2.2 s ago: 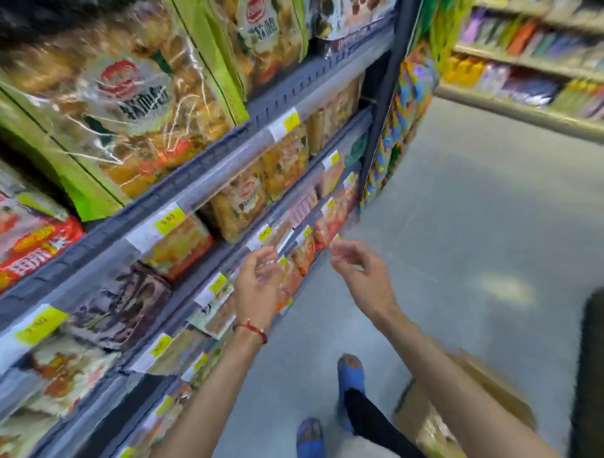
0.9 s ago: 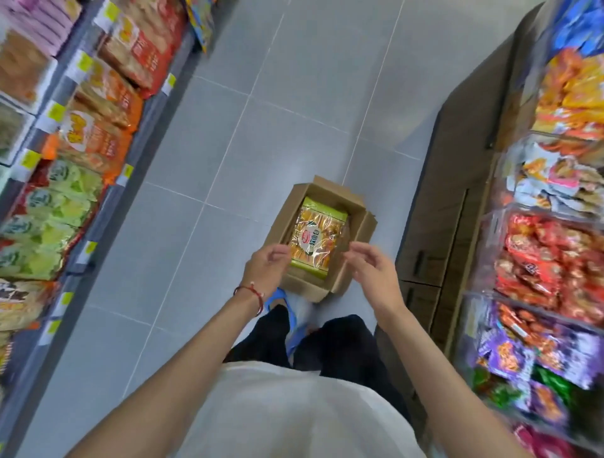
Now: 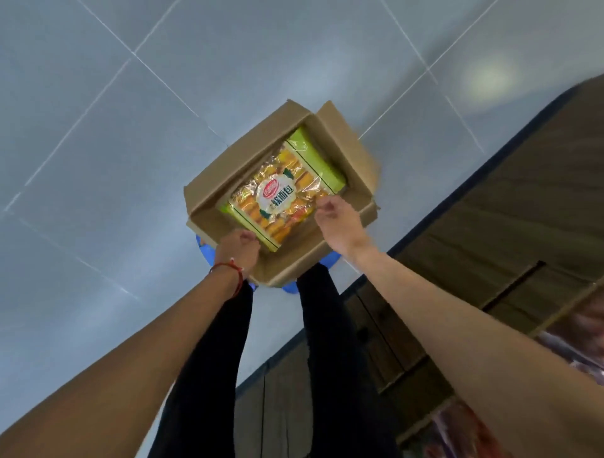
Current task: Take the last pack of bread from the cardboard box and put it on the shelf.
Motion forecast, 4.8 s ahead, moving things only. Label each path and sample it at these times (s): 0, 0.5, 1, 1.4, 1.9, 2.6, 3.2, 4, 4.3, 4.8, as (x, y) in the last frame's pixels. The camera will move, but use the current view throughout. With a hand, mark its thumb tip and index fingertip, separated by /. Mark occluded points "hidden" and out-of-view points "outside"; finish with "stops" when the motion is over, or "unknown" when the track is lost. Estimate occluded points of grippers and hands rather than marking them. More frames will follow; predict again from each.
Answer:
green-edged soft bread pack: (281, 191) (276, 189) (278, 199) (267, 224) (169, 331) hidden hidden hidden hidden hidden
left hand: (256, 240)/(259, 237) (266, 212)/(249, 224) (257, 210)/(246, 223) (224, 234)/(216, 234) (13, 357)/(35, 330) unknown
right hand: (320, 215)/(317, 203) (307, 184)/(327, 161) (308, 193)/(322, 172) (311, 228)/(331, 205) (239, 357)/(272, 310) unknown

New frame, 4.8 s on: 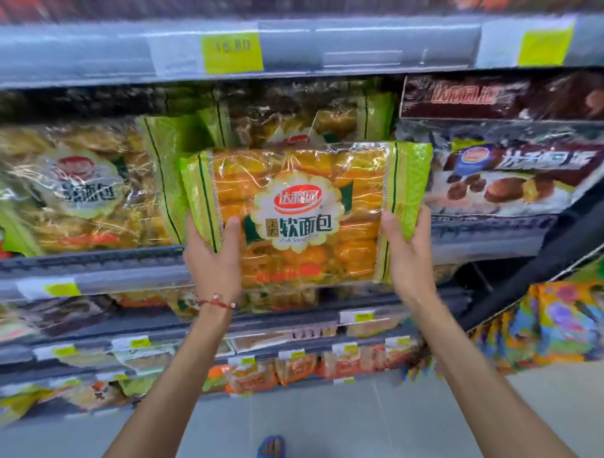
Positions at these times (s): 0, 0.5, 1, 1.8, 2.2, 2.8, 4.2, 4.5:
green-edged soft bread pack: (304, 213) (305, 170) (303, 176) stops
left hand: (232, 215)/(181, 211) (245, 169)/(202, 169) (241, 183)/(212, 181) (224, 130)/(195, 125) (264, 209)/(213, 179) (256, 212)/(219, 189) (217, 196)/(205, 190) (220, 193)/(205, 182)
right hand: (390, 210)/(418, 193) (376, 164)/(387, 151) (388, 159)/(381, 163) (368, 136)/(383, 126) (360, 210)/(369, 189) (374, 210)/(372, 200) (385, 198)/(387, 195) (385, 196)/(396, 189)

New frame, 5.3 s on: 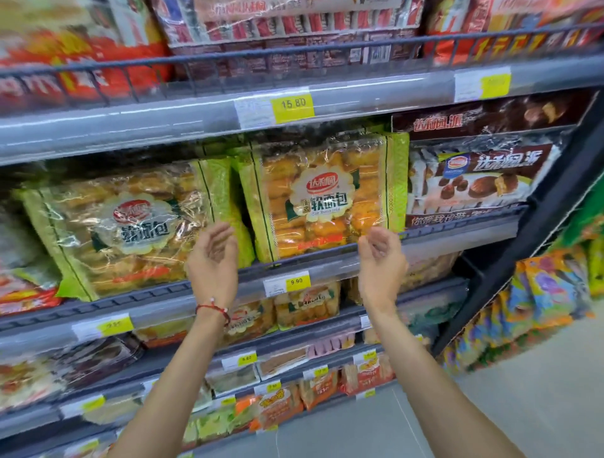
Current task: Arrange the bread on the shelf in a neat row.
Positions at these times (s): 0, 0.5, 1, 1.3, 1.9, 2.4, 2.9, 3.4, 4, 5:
left hand: (232, 237)/(228, 225) (93, 265)/(60, 251) (85, 252)/(75, 258) (73, 255)/(70, 251) (39, 226)/(51, 222) (65, 239)/(19, 217) (113, 186)/(116, 169) (86, 189)/(86, 186) (238, 187)/(245, 162) (278, 159)/(276, 164)
right hand: (363, 238)/(368, 231) (233, 246)/(245, 230) (224, 234)/(246, 217) (226, 231)/(249, 218) (230, 199)/(235, 198) (210, 220)/(220, 197) (138, 189)/(135, 171) (186, 180)/(206, 165) (297, 180)/(298, 152) (355, 153)/(371, 149)

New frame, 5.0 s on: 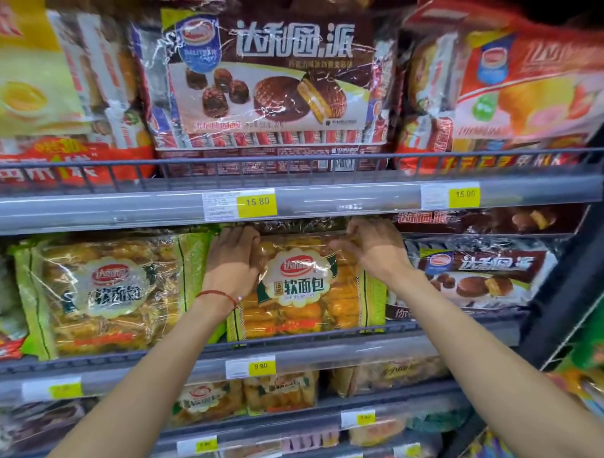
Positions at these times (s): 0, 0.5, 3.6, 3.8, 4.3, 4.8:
green-edged soft bread pack: (302, 281) (302, 283) hidden hidden hidden (337, 274)
green-edged soft bread pack: (113, 291) (113, 291) hidden hidden hidden (139, 285)
right hand: (329, 241)/(350, 238) (349, 233)/(355, 237) unknown

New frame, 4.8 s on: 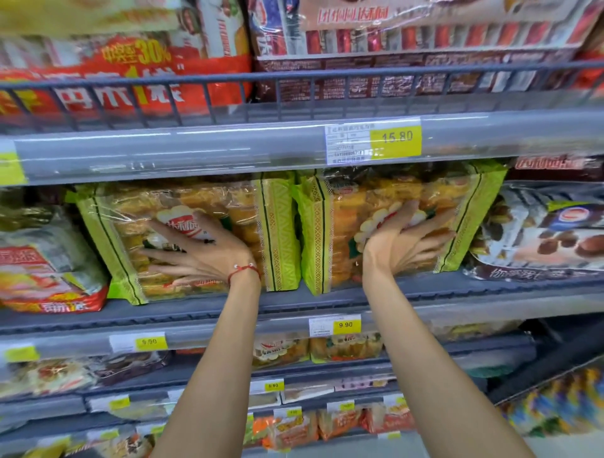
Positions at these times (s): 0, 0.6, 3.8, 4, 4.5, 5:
green-edged soft bread pack: (394, 227) (374, 227) stops
green-edged soft bread pack: (187, 236) (186, 214) stops
left hand: (251, 273)/(237, 263) (276, 358)/(283, 348) (272, 367)/(253, 366) (273, 396)/(268, 385) (311, 448)/(311, 436) outside
right hand: (419, 203)/(450, 212) (388, 353)/(382, 345) (352, 363)/(354, 354) (351, 383)/(349, 374) (368, 455)/(360, 443) outside

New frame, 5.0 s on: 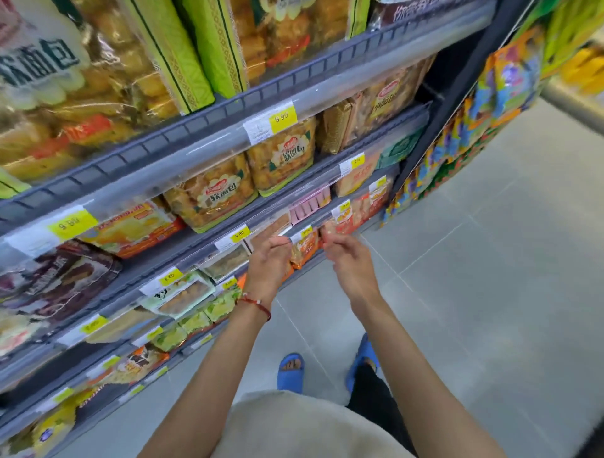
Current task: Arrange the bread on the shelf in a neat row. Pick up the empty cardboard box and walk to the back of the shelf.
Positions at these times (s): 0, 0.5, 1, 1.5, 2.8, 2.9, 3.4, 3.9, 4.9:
left hand: (289, 245)/(293, 241) (366, 334)/(372, 332) outside outside (417, 448)/(427, 427) (438, 445)/(449, 425) (551, 415)/(577, 380) outside outside
right hand: (325, 247)/(323, 242) (405, 371)/(401, 358) outside outside outside outside outside outside outside

